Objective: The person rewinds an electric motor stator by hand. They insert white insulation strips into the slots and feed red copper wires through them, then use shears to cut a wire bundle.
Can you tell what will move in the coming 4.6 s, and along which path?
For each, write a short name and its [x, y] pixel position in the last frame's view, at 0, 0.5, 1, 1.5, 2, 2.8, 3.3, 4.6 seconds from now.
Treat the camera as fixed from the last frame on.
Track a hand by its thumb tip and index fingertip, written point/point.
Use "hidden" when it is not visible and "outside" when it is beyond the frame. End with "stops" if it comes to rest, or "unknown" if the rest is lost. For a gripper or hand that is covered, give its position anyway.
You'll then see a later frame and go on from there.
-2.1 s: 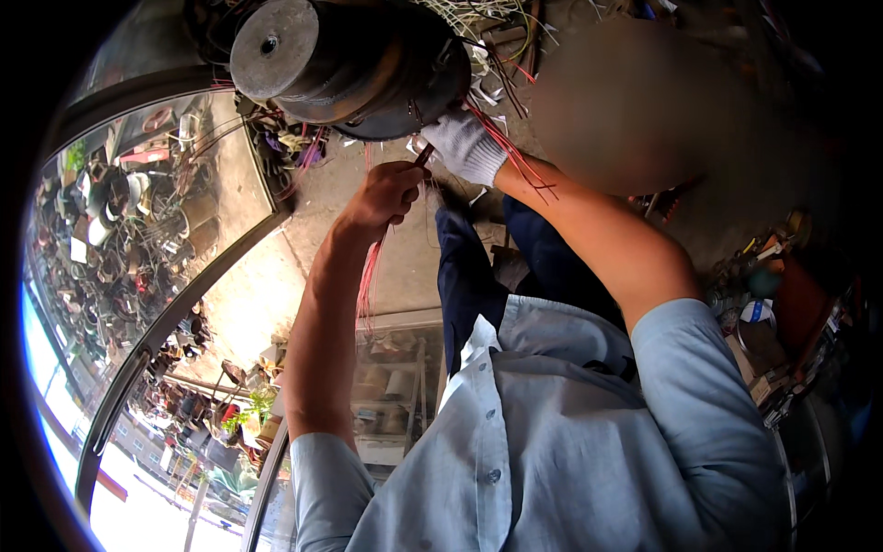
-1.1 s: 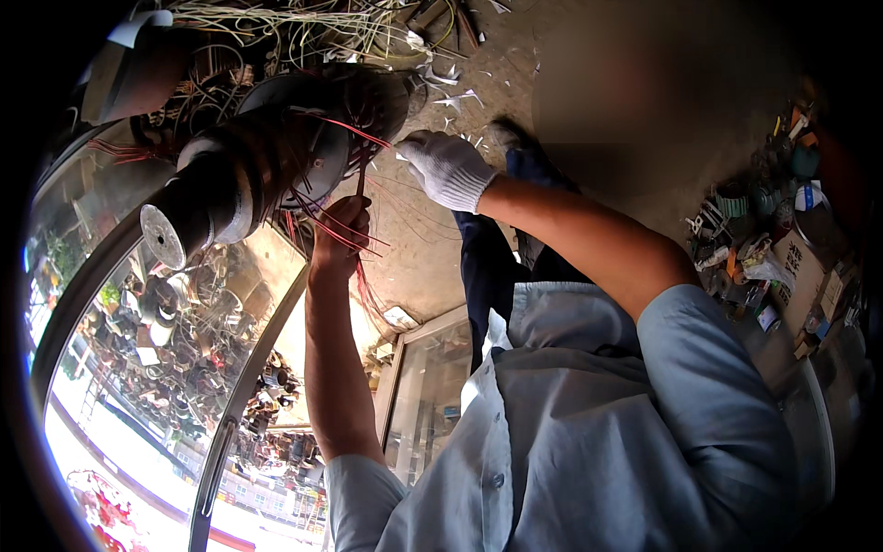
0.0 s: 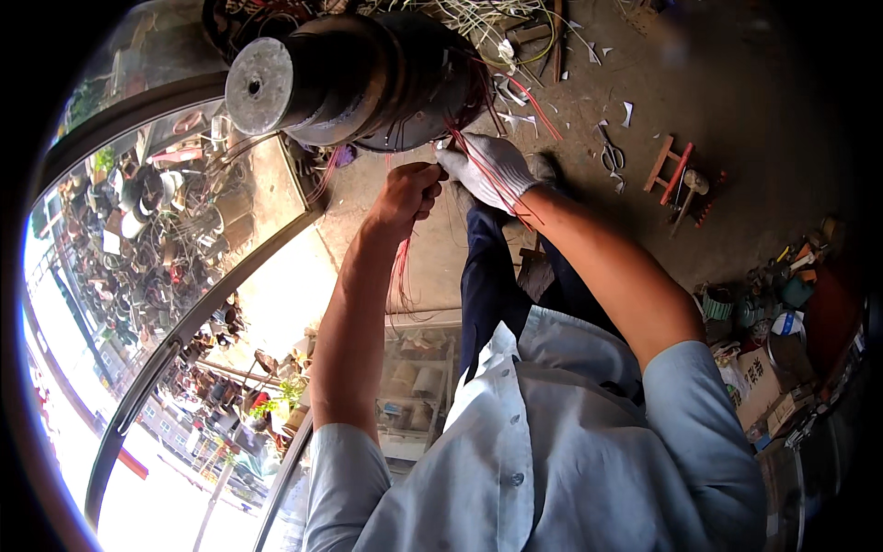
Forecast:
red copper wire bundle: [436, 174] [449, 161] [472, 159] [497, 159] [532, 145] [482, 150] [470, 192] [442, 229]
left hand: [437, 168]/[439, 181] [451, 164]/[462, 176] [470, 165]/[498, 173] [508, 161]/[515, 145] [507, 208]/[505, 190] [375, 178]/[365, 165] [352, 105]/[350, 97] [464, 288]/[452, 282]
right hand: [441, 156]/[460, 157] [465, 154]/[451, 148] [469, 154]/[458, 145] [505, 159]/[498, 135] [518, 168]/[540, 145] [462, 169]/[487, 145] [462, 172]/[459, 174] [413, 188]/[421, 194]

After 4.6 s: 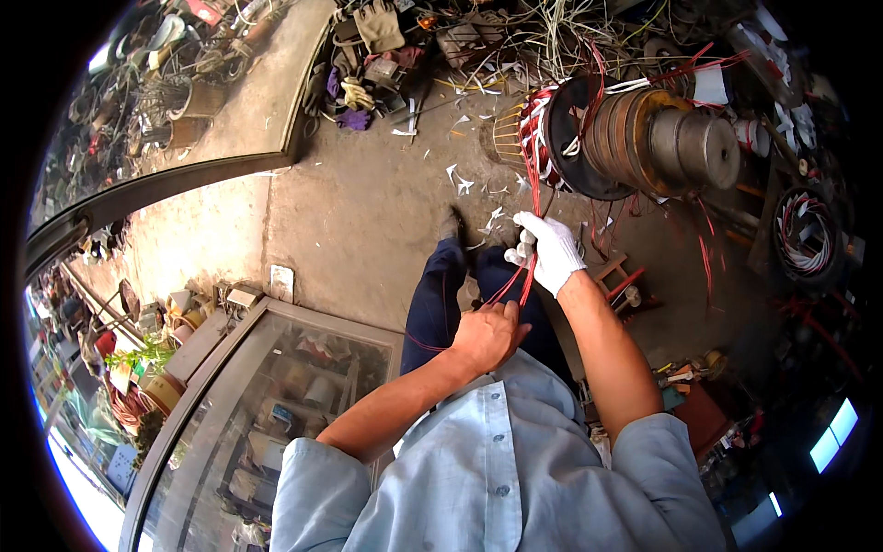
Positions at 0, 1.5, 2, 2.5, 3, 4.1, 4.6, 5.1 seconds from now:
red copper wire bundle: [530, 262] [577, 240] [583, 243] [588, 242] [589, 243] [601, 222] [597, 210] [586, 209]
left hand: [521, 321]/[508, 312] [554, 118]/[554, 111] [547, 104]/[544, 93] [544, 133]/[545, 137] [556, 132]/[542, 108] [555, 193]/[548, 136] [570, 184]/[553, 135] [581, 202]/[589, 193]
right hand: [524, 214]/[524, 222] [574, 257]/[566, 262] [578, 256]/[569, 260] [581, 254]/[572, 259] [582, 251]/[574, 260] [599, 238]/[596, 248] [596, 231]/[599, 238] [591, 231]/[598, 238]

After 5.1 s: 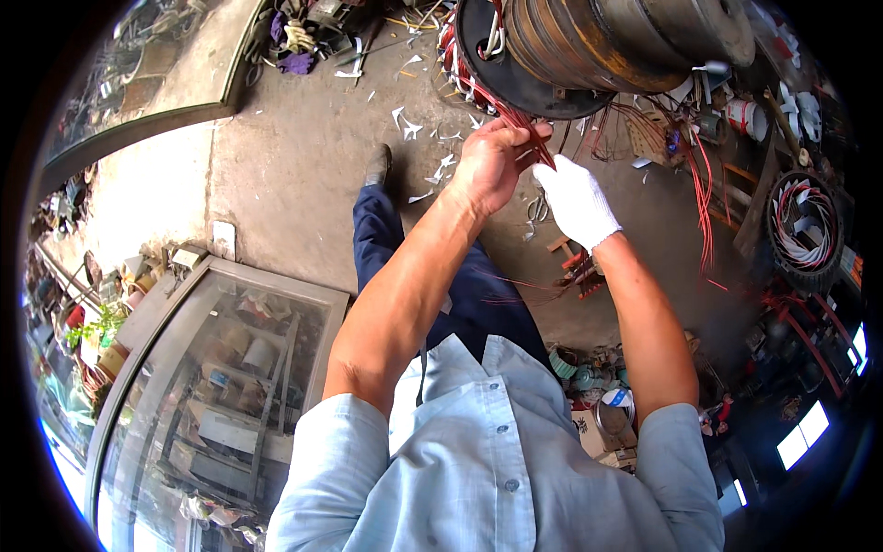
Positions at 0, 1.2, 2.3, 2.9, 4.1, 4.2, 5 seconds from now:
red copper wire bundle: [531, 141] [521, 146] [467, 157] [481, 158] [371, 156] [373, 156] [379, 137]
left hand: [521, 129]/[535, 121] [518, 118]/[524, 127] [472, 131]/[475, 159] [492, 138]/[487, 166] [380, 148]/[378, 155] [384, 151]/[383, 158] [366, 122]/[394, 129]
right hand: [536, 170]/[548, 181] [530, 171]/[536, 170] [484, 196]/[483, 194] [494, 192]/[505, 186] [482, 261]/[486, 245] [482, 257]/[486, 238] [429, 240]/[436, 234]

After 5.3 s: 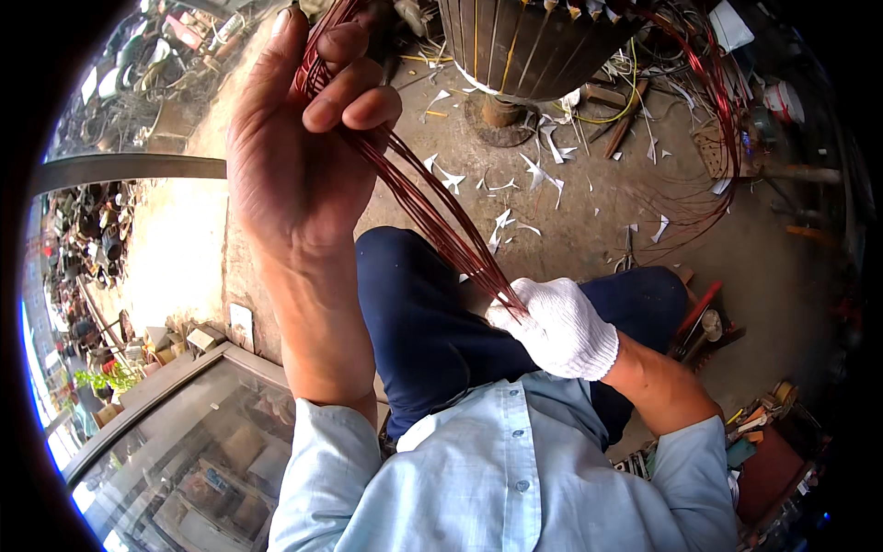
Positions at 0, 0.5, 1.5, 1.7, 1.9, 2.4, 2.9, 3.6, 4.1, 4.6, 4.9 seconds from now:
red copper wire bundle: [393, 172] [398, 212] [326, 240] [313, 268] [369, 202] [377, 283] [397, 262] [452, 253] [453, 254] [468, 258] [477, 302]
metal shears: [628, 255] [628, 255] [628, 255] [628, 255] [633, 260] [679, 276] [766, 314] [548, 267] [524, 274] stops
left hand: [273, 35]/[318, 45] [446, 242]/[469, 248] [338, 247]/[361, 267] [335, 277]/[356, 300] [378, 264]/[401, 282] [404, 303]/[429, 313] [421, 290]/[436, 306] [472, 293]/[489, 296] [463, 288]/[491, 300] [478, 289]/[502, 304] [471, 292]/[495, 305]
right hand: [492, 314]/[503, 308] [462, 302]/[472, 272] [669, 334]/[673, 332] [628, 294]/[633, 286] [619, 281]/[626, 275] [617, 283]/[618, 284] [721, 299]/[739, 281] [574, 306]/[577, 268] [551, 306]/[580, 279] [546, 303]/[573, 269] [556, 298]/[596, 267]

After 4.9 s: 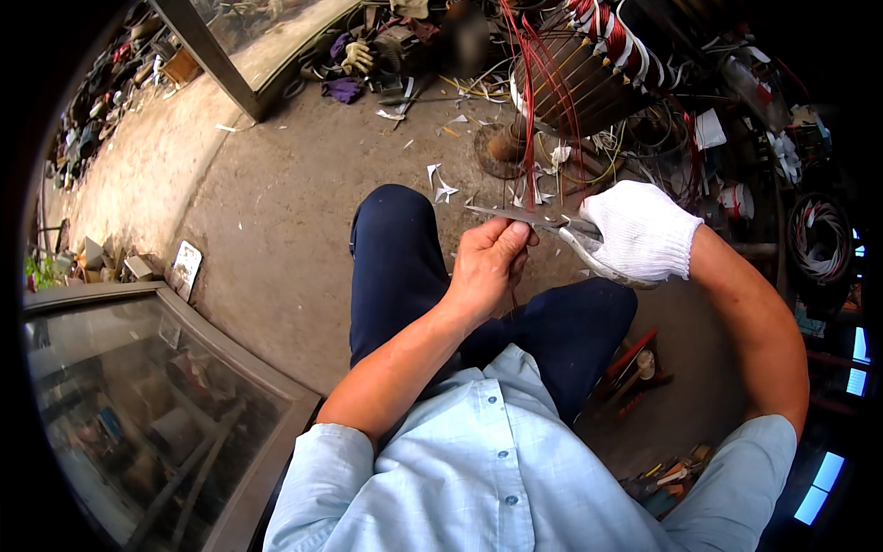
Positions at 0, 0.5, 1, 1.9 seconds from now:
red copper wire bundle: [521, 235] [471, 263] [748, 392] hidden
metal shears: [555, 225] [595, 300] [618, 370] [672, 339]
left hand: [524, 221]/[532, 242] [457, 197]/[487, 232] [795, 346]/[773, 388] [720, 261]/[718, 255]
right hand: [583, 241]/[607, 230] [613, 323]/[630, 314] [601, 375]/[605, 384] [672, 335]/[667, 331]

